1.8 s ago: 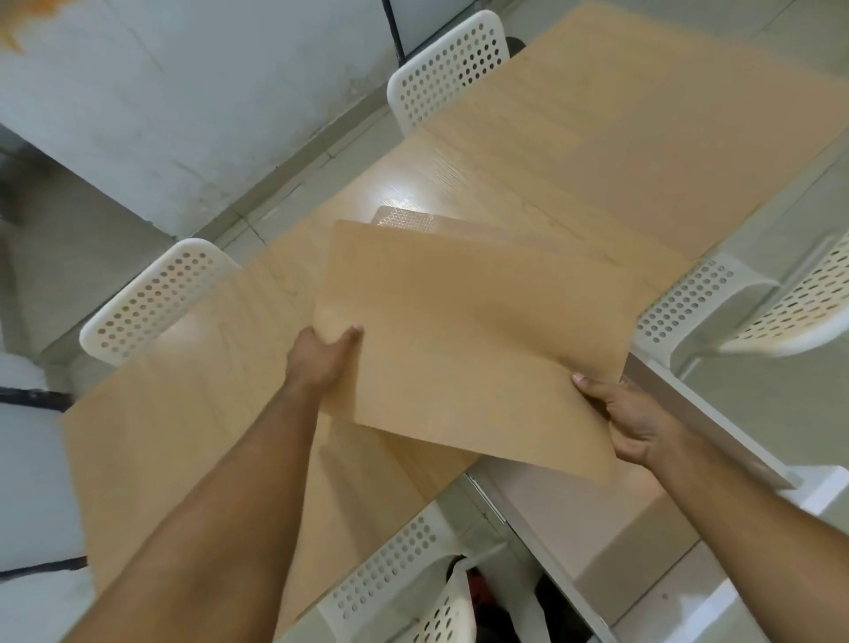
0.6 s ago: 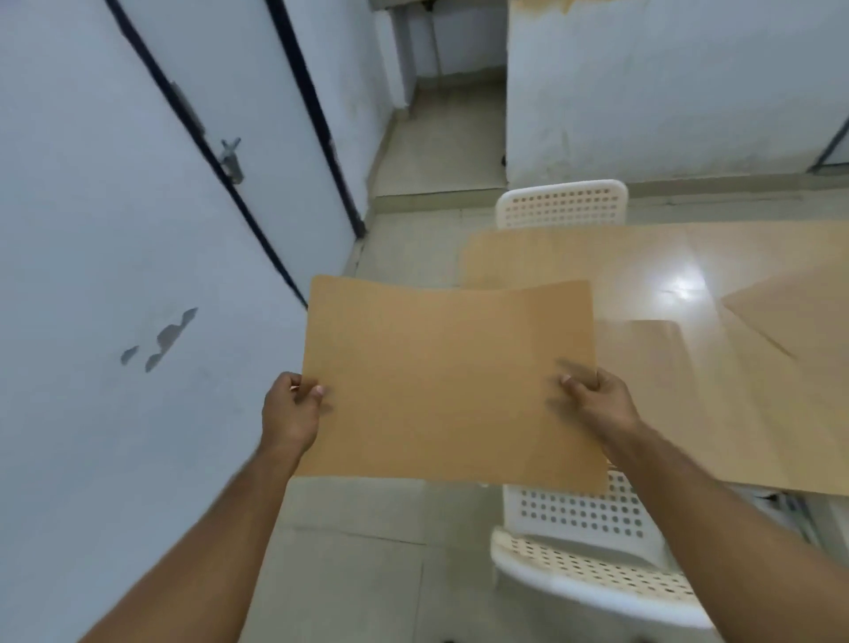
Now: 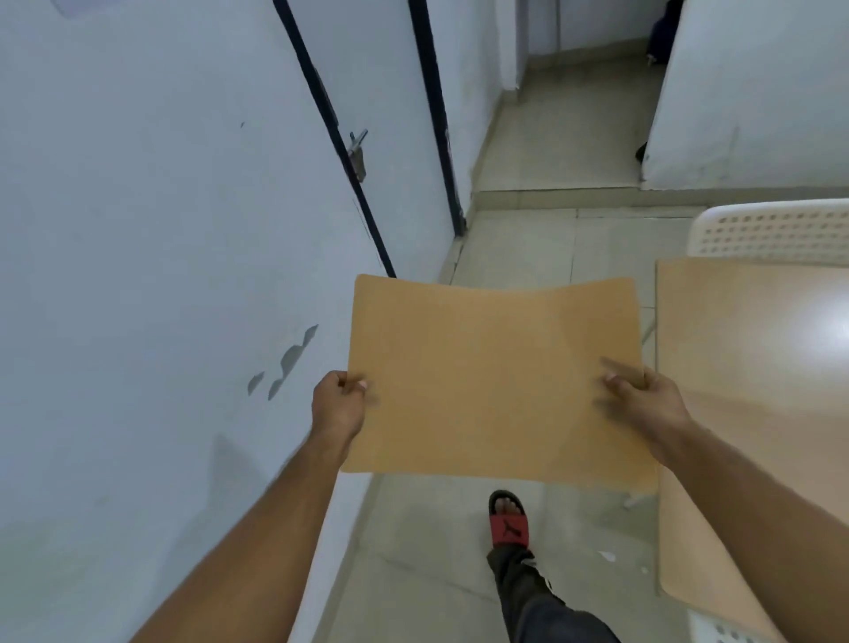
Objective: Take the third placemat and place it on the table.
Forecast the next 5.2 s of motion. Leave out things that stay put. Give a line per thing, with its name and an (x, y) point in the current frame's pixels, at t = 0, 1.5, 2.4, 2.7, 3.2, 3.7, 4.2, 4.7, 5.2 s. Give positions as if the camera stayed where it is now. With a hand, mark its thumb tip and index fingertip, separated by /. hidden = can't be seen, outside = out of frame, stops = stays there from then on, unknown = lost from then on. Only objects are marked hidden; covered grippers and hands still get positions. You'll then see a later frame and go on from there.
tan placemat: (497, 382) outside (830, 290) (818, 311) (840, 324) (835, 331) stops
left hand: (360, 382)/(359, 380) (818, 80)/(818, 84) outside outside outside outside outside outside outside
right hand: (610, 374)/(605, 362) outside (717, 302)/(712, 317) (697, 311)/(697, 325) (731, 316)/(689, 338) (766, 306)/(732, 343) (761, 312)/(729, 350) stops

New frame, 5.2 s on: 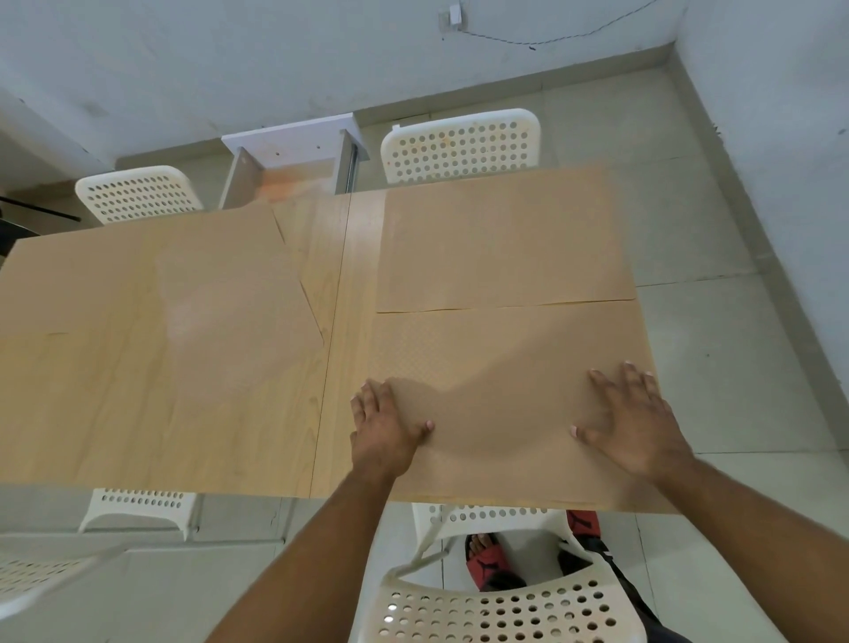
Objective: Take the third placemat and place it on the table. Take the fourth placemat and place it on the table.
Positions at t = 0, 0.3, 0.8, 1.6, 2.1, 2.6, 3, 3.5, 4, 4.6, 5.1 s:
left hand: (430, 421)/(380, 380) (433, 421)/(382, 379) (436, 412)/(387, 379) (566, 406)/(553, 371) (534, 447)/(522, 401) (436, 418)/(409, 380) (438, 410)/(414, 374) (436, 361)/(434, 333) (439, 361)/(435, 332) (460, 394)/(437, 365) (345, 538)/(323, 492)
right hand: (572, 424)/(597, 366) (575, 424)/(601, 366) (577, 414)/(604, 364) (578, 387)/(593, 347) (578, 440)/(594, 392) (497, 414)/(508, 367) (435, 377)/(444, 337) (451, 369)/(451, 333) (554, 349)/(570, 314) (565, 377)/(573, 330) (377, 519)/(379, 444)

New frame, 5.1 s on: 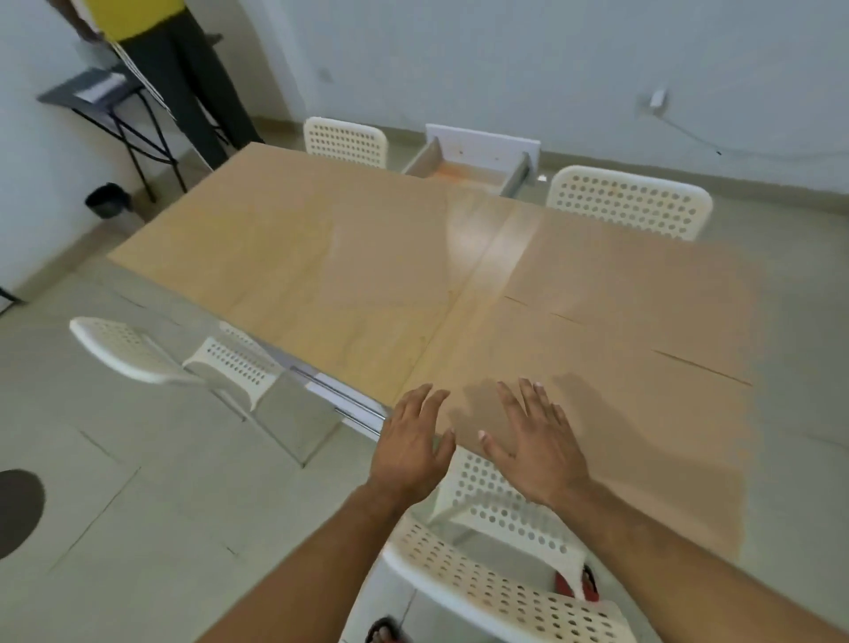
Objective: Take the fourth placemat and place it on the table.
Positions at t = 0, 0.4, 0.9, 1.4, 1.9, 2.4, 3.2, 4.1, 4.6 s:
tan placemat: (389, 245) (389, 245) (389, 245) (389, 245) (409, 240) (408, 240) (403, 240) (368, 255) (325, 245)
left hand: (454, 426)/(444, 390) (300, 421)/(304, 382) (319, 342)/(328, 313) (369, 293)/(386, 274) (395, 298)/(416, 277) (395, 301)/(414, 274) (378, 266)/(404, 261) (319, 188)/(313, 194) (247, 182)/(241, 184)
right hand: (483, 426)/(504, 376) (325, 419)/(355, 370) (356, 338)/(390, 314) (412, 293)/(446, 286) (443, 287)/(466, 297) (440, 292)/(468, 305) (397, 282)/(401, 281) (391, 261)/(398, 263) (366, 241)/(372, 250)

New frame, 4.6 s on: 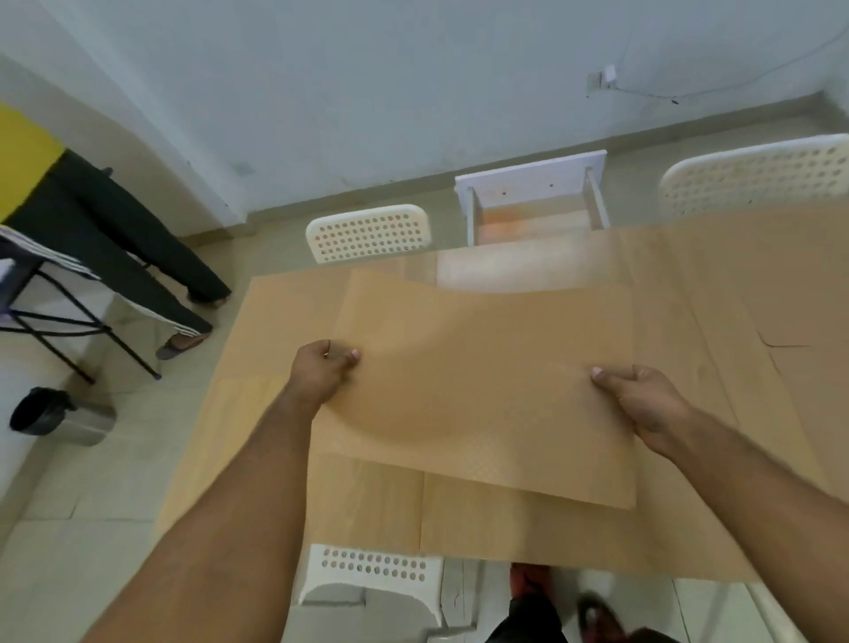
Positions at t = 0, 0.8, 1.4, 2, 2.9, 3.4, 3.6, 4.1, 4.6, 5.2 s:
tan placemat: (480, 384) (239, 548) (257, 501) (293, 448) (305, 443) stops
left hand: (361, 351)/(354, 358) outside/(8, 636) (81, 521)/(97, 527) (175, 436)/(185, 439) (229, 448)/(211, 417) (229, 449)/(210, 414) (229, 449)/(209, 412) (230, 447)/(210, 413) (312, 445)/(321, 417) (315, 463)/(328, 435)
right hand: (588, 371)/(586, 375) (339, 490)/(344, 485) (326, 487)/(348, 475) (352, 425)/(384, 413) (317, 451)/(363, 414) (308, 447)/(351, 408) (309, 446)/(351, 408) (308, 444)/(352, 407) (331, 398)/(359, 372) (324, 461)/(349, 427)

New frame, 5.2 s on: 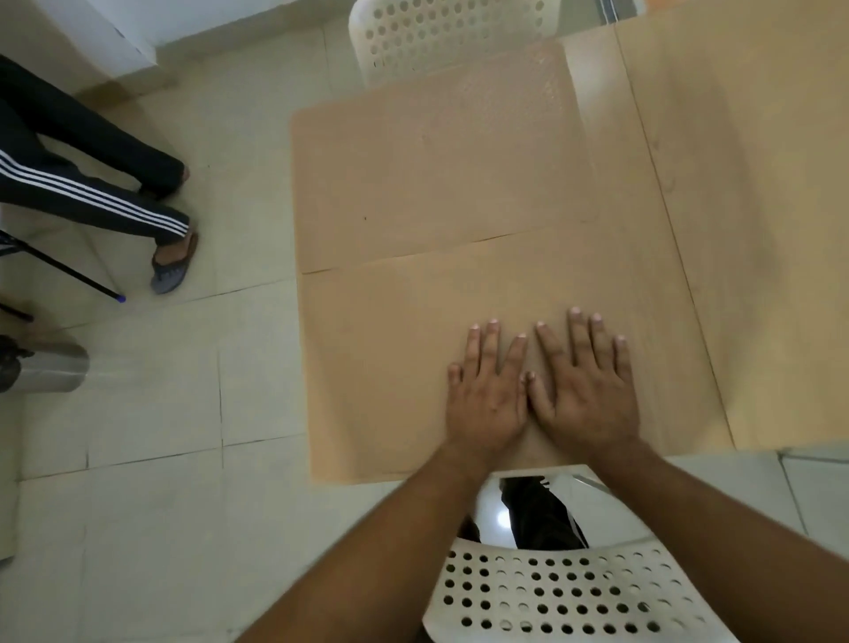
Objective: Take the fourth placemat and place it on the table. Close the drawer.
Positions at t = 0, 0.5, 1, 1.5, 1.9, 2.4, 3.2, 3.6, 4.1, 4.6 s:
left hand: (521, 379)/(515, 339) (394, 399)/(361, 349) (390, 390)/(363, 348) (391, 373)/(379, 332) (395, 319)/(387, 283) (397, 315)/(376, 285) outside outside outside outside
right hand: (535, 374)/(550, 322) (514, 373)/(538, 319) (385, 328)/(397, 278) (399, 324)/(406, 277) (418, 318)/(419, 278) (536, 288)/(560, 234) outside outside outside outside

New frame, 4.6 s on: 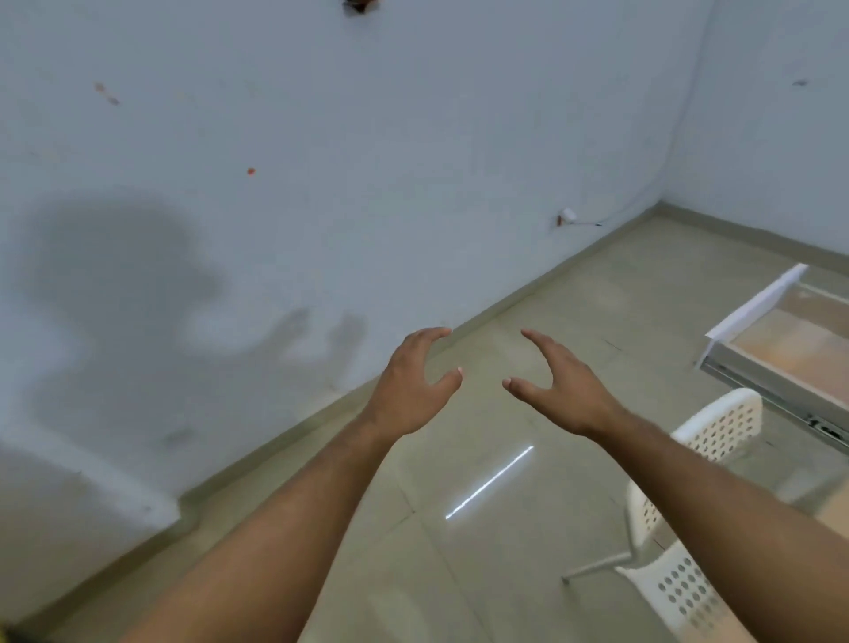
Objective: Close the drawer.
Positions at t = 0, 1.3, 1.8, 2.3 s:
white drawer: (789, 347) (789, 347) (807, 333) (840, 358)
left hand: (461, 364)/(449, 326) (696, 208)/(697, 219) (761, 241)/(726, 276) outside/(795, 303)
right hand: (507, 377)/(525, 326) (697, 233)/(708, 255) (726, 300)/(705, 315) (785, 323)/(757, 334)

